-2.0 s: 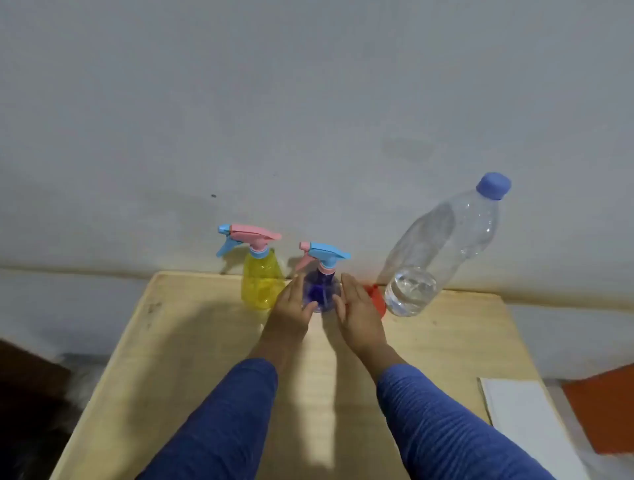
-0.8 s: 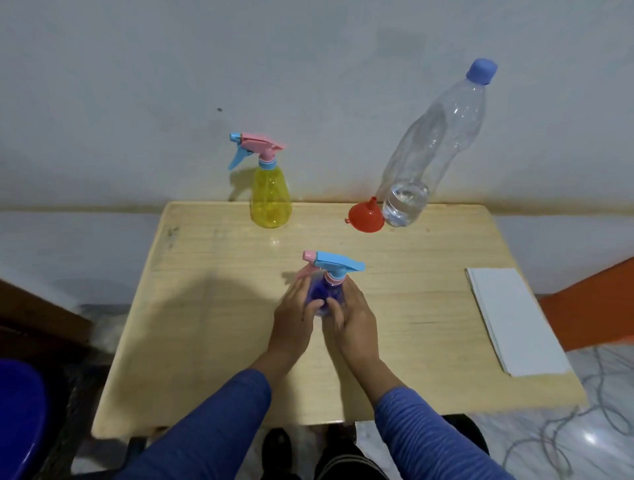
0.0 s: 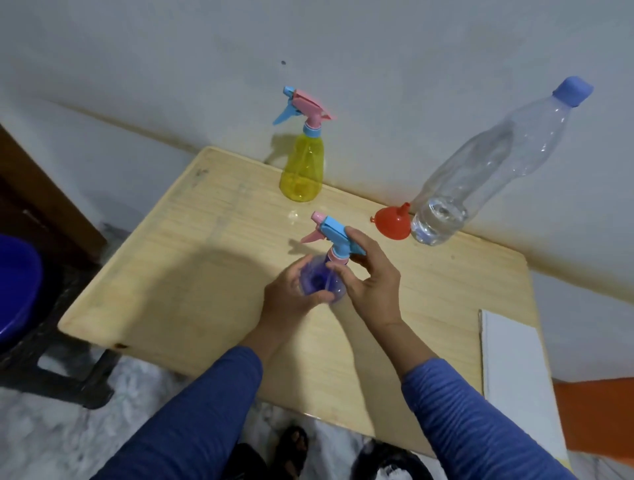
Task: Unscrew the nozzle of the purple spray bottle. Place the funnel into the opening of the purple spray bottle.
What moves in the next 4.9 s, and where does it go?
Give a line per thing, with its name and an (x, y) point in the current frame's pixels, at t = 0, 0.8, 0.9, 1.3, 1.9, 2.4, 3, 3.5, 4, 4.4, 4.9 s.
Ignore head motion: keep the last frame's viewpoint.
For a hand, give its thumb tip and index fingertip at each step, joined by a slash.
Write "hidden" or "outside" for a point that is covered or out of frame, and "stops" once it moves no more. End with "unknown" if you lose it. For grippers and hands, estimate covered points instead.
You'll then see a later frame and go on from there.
blue spray nozzle with pink trigger: (335, 235) (341, 249) (341, 249) (348, 248) (355, 226) (332, 123) (352, 241) stops
red funnel: (392, 222) (392, 222) (392, 222) (392, 222) (392, 222) (392, 222) (392, 222) (388, 218) (373, 212) (379, 214) (389, 247)
right hand: (334, 262)/(349, 227) (341, 262)/(349, 221) (335, 264)/(342, 223) (345, 257)/(345, 219) (347, 243)/(349, 197) (343, 145)/(355, 89) (354, 248)/(365, 222) (376, 223)/(406, 205) (368, 220)/(388, 198) (372, 225)/(391, 198) (394, 272)/(394, 226)

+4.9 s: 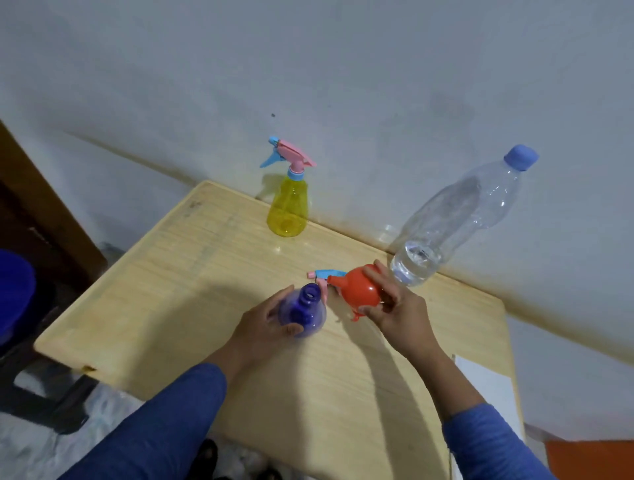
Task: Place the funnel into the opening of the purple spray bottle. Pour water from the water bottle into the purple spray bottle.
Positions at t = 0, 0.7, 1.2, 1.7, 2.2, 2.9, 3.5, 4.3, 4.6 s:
red funnel: (359, 287) (321, 273) (310, 280) (314, 277) (322, 278) stops
clear plastic water bottle: (460, 220) (460, 220) (460, 220) (460, 220) (460, 220) (460, 220) (460, 220) (467, 276) (467, 332)
blue bottle cap: (520, 157) (520, 157) (520, 157) (520, 157) (520, 157) (520, 157) (520, 157) (542, 212) (575, 271)
left hand: (305, 329)/(293, 289) (303, 326)/(293, 287) (301, 327)/(296, 289) (307, 324)/(295, 285) (287, 312)/(272, 277) (355, 180)/(355, 148) (486, 179)/(488, 133) (504, 266)/(500, 208) (513, 320)/(522, 257)
right hand: (361, 312)/(363, 267) (344, 292)/(313, 277) (309, 303)/(305, 274) (313, 298)/(309, 263) (348, 262)/(350, 236) (430, 202)/(459, 185) (514, 163)/(550, 127) (514, 214)/(542, 190) (532, 252)/(564, 240)

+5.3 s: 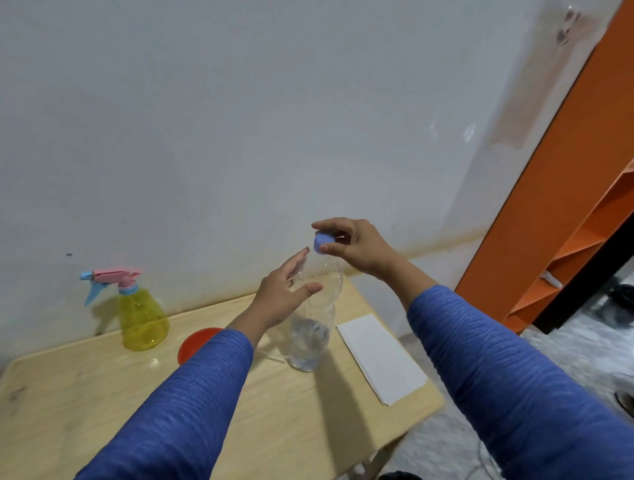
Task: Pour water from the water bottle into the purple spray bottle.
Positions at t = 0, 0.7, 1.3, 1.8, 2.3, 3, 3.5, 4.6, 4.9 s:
clear plastic water bottle: (313, 307) (321, 306) (323, 306) (321, 303) (326, 302) (299, 309) (310, 359) (341, 341) (342, 343)
blue bottle cap: (324, 241) (328, 240) (355, 268) (372, 356) stops
left hand: (324, 285)/(307, 248) (325, 285)/(309, 249) (322, 285)/(304, 250) (317, 285)/(299, 252) (331, 284)/(306, 250) (285, 358)/(252, 343) (224, 386)/(172, 386) (224, 390)/(198, 379) (224, 390)/(199, 379)
right hand: (320, 247)/(313, 227) (328, 245)/(316, 224) (353, 277)/(353, 253) (370, 361)/(369, 343) (320, 311)/(352, 254) (284, 318)/(298, 251) (285, 360)/(257, 295) (302, 350)/(251, 318) (302, 351)/(250, 322)

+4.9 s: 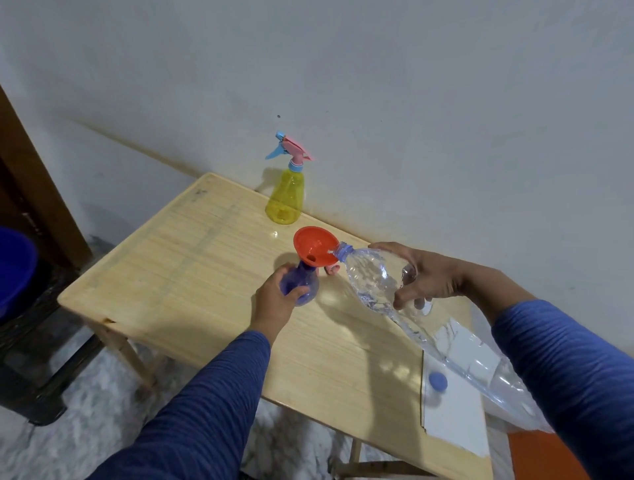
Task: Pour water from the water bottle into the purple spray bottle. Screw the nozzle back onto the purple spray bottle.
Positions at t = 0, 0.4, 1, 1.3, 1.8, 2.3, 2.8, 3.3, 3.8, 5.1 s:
red funnel: (316, 245) (316, 245) (316, 245) (316, 245) (316, 245) (316, 245) (317, 245) (320, 240) (336, 218) (314, 227)
clear plastic water bottle: (436, 332) (437, 334) (415, 289) (433, 271) (435, 288) (441, 287) stops
left hand: (306, 288)/(295, 266) (307, 289)/(295, 267) (308, 288)/(297, 269) (306, 291)/(298, 269) (300, 296)/(295, 272) (299, 296)/(298, 270) (297, 294)/(300, 268) (296, 296)/(297, 267) (293, 298)/(294, 264) (304, 288)/(302, 259)
right hand: (393, 306)/(366, 248) (390, 307)/(367, 249) (399, 272)/(430, 206) (417, 263)/(492, 223) (412, 280)/(506, 282) (418, 303)/(468, 312) (314, 271)/(330, 255) (322, 261)/(332, 249) (344, 236)/(352, 226) (336, 259)/(354, 244)

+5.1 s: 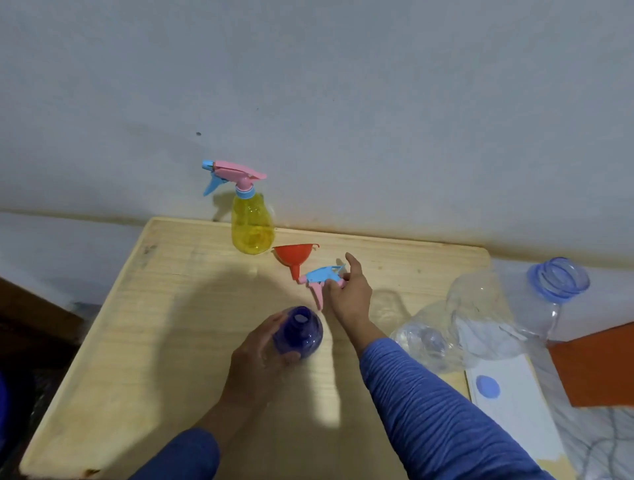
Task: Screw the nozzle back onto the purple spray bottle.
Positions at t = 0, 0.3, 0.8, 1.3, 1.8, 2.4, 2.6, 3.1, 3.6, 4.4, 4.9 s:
blue spray nozzle with pink trigger: (323, 276) (338, 208) (366, 191) (327, 278) (316, 286) (304, 281) (310, 282) (316, 282) (318, 281) (316, 278) (313, 283)
left hand: (305, 352)/(291, 313) (299, 353)/(291, 315) (295, 358)/(287, 316) stops
right hand: (332, 283)/(348, 254) (338, 225)/(346, 196) (336, 224)/(361, 200) (301, 307)/(318, 276) (297, 320)/(306, 284) (297, 318)/(290, 279) (295, 320)/(293, 278) (305, 324)/(285, 291) (300, 322)/(285, 296) (299, 322)/(286, 293) (286, 325)/(289, 282)

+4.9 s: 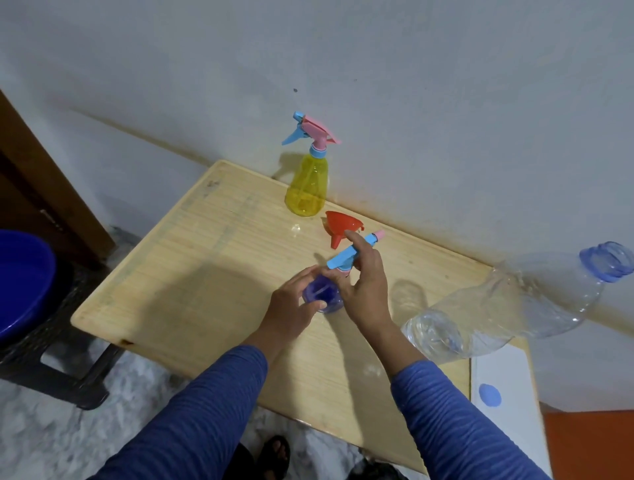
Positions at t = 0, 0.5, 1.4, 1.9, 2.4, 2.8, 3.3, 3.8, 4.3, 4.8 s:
purple spray bottle: (323, 292) (323, 292) (333, 289) (339, 349) (344, 349) (345, 348) (328, 307) (325, 309) (329, 301) (387, 234)
blue spray nozzle with pink trigger: (350, 253) (351, 255) (377, 235) (330, 270) (331, 270) (335, 268) (344, 261) (347, 271) (355, 264) (409, 201)
left hand: (320, 305)/(327, 271) (323, 303)/(329, 270) (289, 295)/(273, 271) (235, 292)/(208, 271) (236, 293)/(209, 272) (235, 293)/(209, 272) (235, 296)/(209, 273) (278, 313)/(273, 283) (315, 311)/(320, 278) (376, 245)/(375, 219)
right hand: (327, 269)/(343, 231) (335, 271)/(349, 225) (354, 238)/(388, 204) (332, 261)/(322, 253) (331, 263)/(323, 261) (337, 263)/(326, 259) (338, 267)/(341, 238) (331, 317)/(352, 294) (329, 314)/(349, 295) (392, 245)/(405, 229)

